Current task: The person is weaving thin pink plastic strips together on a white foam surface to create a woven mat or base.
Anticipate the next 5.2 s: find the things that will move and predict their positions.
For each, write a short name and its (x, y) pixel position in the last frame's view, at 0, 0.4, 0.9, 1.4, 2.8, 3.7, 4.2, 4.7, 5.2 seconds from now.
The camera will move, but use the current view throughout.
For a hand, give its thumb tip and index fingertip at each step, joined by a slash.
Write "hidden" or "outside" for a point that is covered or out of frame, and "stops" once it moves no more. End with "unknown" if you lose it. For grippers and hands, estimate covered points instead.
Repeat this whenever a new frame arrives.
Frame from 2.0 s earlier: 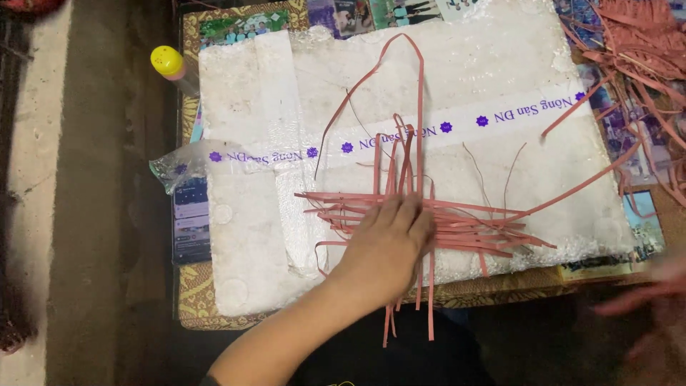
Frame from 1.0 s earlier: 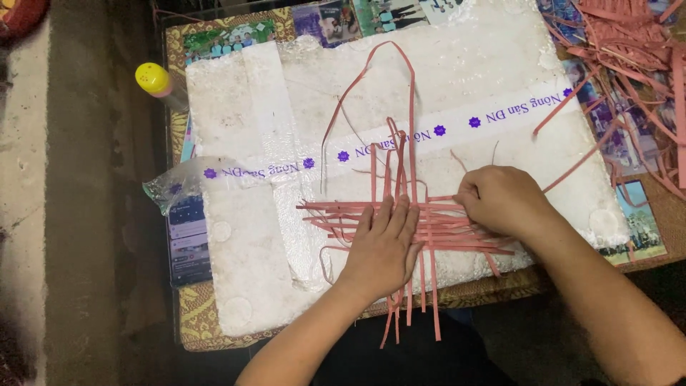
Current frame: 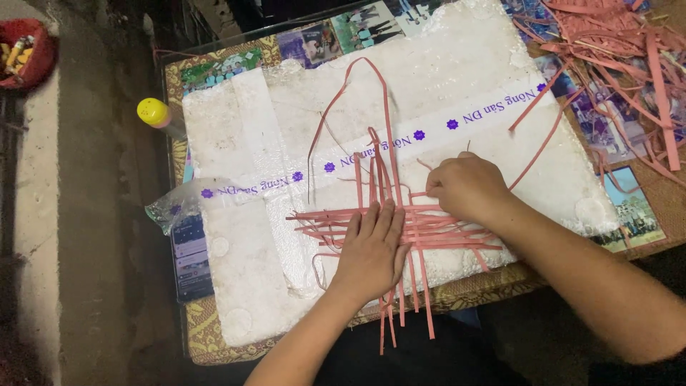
thin pink plastic strip: (493, 208) (475, 202) (466, 200) (471, 200) (469, 213) (457, 218) (455, 213) (454, 213) (464, 209)
left hand: (409, 246)/(401, 213) (410, 245)/(401, 212) (402, 228)/(399, 207) (395, 215)/(398, 204) (387, 210)/(389, 210) (391, 175)/(393, 189) (393, 187)/(395, 197) (382, 205)/(392, 206) (378, 207)/(384, 198)
right hand: (433, 190)/(434, 194) (424, 189)/(425, 194) (423, 193)/(418, 197) (423, 193)/(417, 198) (404, 205)/(399, 204) (403, 211)/(399, 211) (404, 212)/(400, 212) (406, 198)/(402, 198) (402, 199)/(398, 197)

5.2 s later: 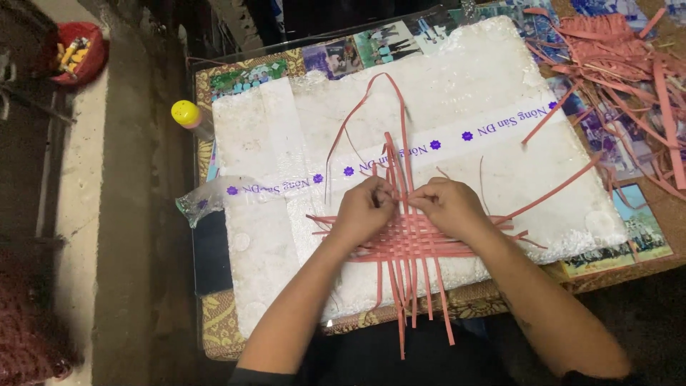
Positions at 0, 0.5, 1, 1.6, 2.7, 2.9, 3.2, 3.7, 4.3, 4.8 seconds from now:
thin pink plastic strip: (472, 212) (493, 225) (482, 225) (481, 228) (481, 232) (483, 231) (484, 228) (476, 229) (470, 228) (476, 226)
left hand: (390, 207)/(396, 199) (384, 209)/(384, 210) (382, 213)/(380, 217) (389, 193)/(392, 196) (368, 206)/(379, 199) (377, 208)/(379, 206) (369, 213)/(371, 212) (355, 220)/(362, 215) (369, 188)/(369, 182) (377, 211)/(373, 200)
right hand: (414, 201)/(409, 199) (406, 220)/(408, 199) (398, 211)/(392, 207) (400, 213)/(396, 213) (397, 207)/(393, 202) (396, 211)/(393, 201) (391, 220)/(393, 202) (386, 209)/(379, 202) (381, 210)/(379, 210) (390, 207)/(386, 207)

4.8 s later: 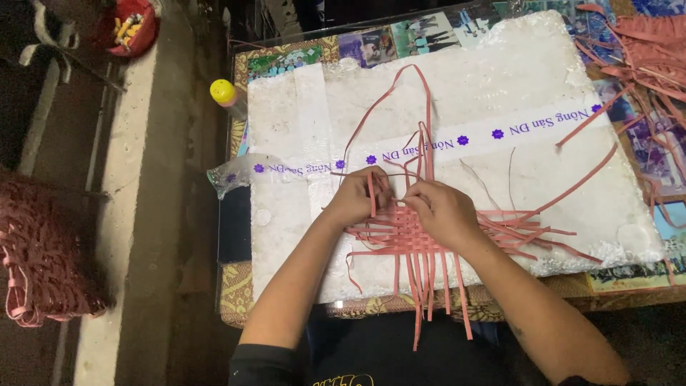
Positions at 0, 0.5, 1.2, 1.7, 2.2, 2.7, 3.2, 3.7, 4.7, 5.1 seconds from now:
thin pink plastic strip: (495, 226) (490, 224) (491, 228) (492, 228) (493, 222) (506, 216) (508, 213) (508, 212) (522, 198) (501, 201)
left hand: (395, 202)/(392, 191) (393, 208)/(387, 198) (379, 200)/(379, 201) (389, 196)/(388, 202) (389, 194)/(391, 178) (416, 228)/(401, 200) stops
right hand: (409, 198)/(404, 198) (410, 202)/(406, 203) (411, 200)/(408, 202) (411, 202)/(406, 202) (448, 207)/(448, 195) (450, 197)/(445, 190) (451, 201)/(444, 203) (456, 199)/(456, 210) (447, 193)/(448, 195) (452, 195)/(454, 201)

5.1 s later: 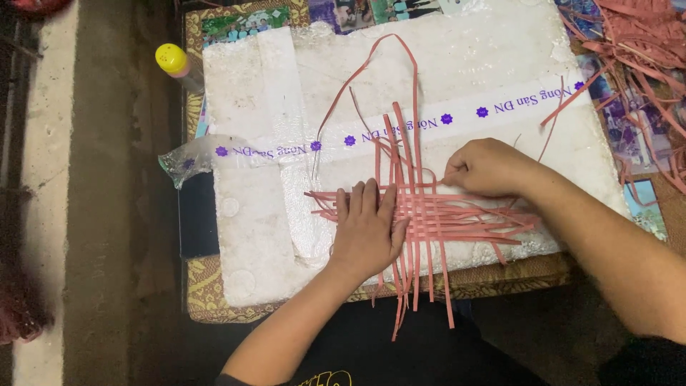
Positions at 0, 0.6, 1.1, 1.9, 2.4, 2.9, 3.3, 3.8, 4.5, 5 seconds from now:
thin pink plastic strip: (498, 187) (502, 182) (457, 185) (452, 188) (447, 187) (449, 188) (450, 188) (450, 190) (446, 192) (445, 193)
right hand: (446, 180)/(448, 186) (459, 179)/(457, 181) (439, 181)/(439, 184) (444, 185)/(448, 189) (428, 198)/(419, 185) (414, 203)/(411, 189) (416, 202)/(409, 191) (417, 203)/(409, 193) (428, 207)/(430, 190) (424, 206)/(425, 194)

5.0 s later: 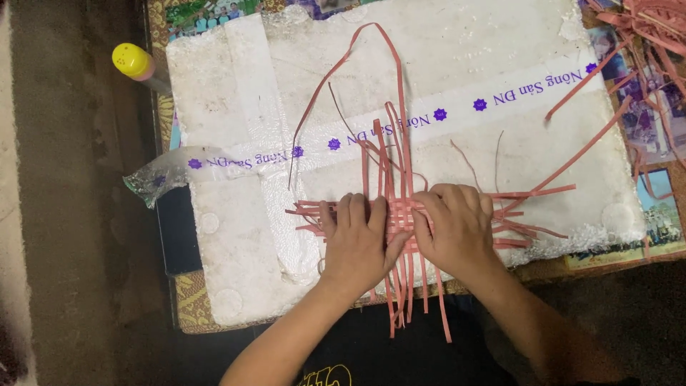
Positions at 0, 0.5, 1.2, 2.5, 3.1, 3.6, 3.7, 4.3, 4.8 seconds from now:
woven pink strip mat: (399, 225) (399, 227) (394, 248) (404, 229) (402, 227) (398, 218) stops
left hand: (407, 234)/(381, 200) (405, 237)/(380, 203) (355, 251)/(362, 219) (369, 308)/(347, 266) (377, 216)/(374, 185) (393, 212)/(386, 189) (397, 208)/(387, 187) (399, 208)/(383, 190) (397, 210)/(383, 199)
right hand: (414, 213)/(415, 200) (421, 212)/(418, 201) (416, 277)/(426, 235) (442, 197)/(432, 193) (445, 205)/(444, 186) (400, 211)/(414, 185) (401, 209)/(415, 186) (405, 210)/(415, 192) (404, 212)/(414, 199)

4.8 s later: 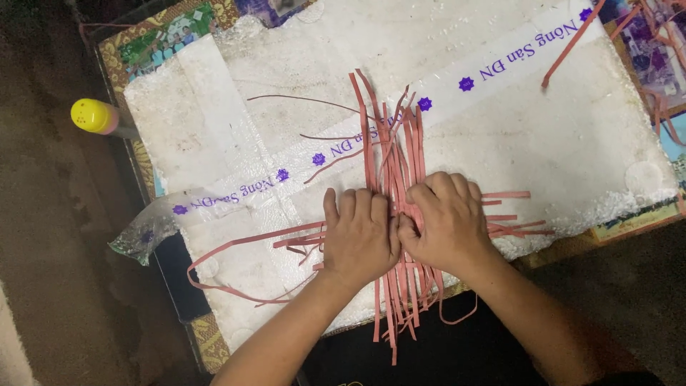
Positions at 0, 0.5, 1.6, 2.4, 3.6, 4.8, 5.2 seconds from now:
woven pink strip mat: (400, 227) (404, 237) (403, 240) (400, 242) (406, 238) (395, 244) (393, 246)
left hand: (398, 220)/(380, 210) (385, 227)/(380, 219) (366, 235)/(372, 228) (372, 232)/(376, 222) (406, 228)/(409, 222) (370, 250)/(375, 235) (363, 254)/(368, 236)
right hand: (406, 219)/(413, 203) (414, 218)/(411, 214) (403, 231)/(389, 218) (408, 229)/(395, 218) (440, 227)/(435, 218) (428, 237)/(422, 233) (396, 247)/(393, 241)

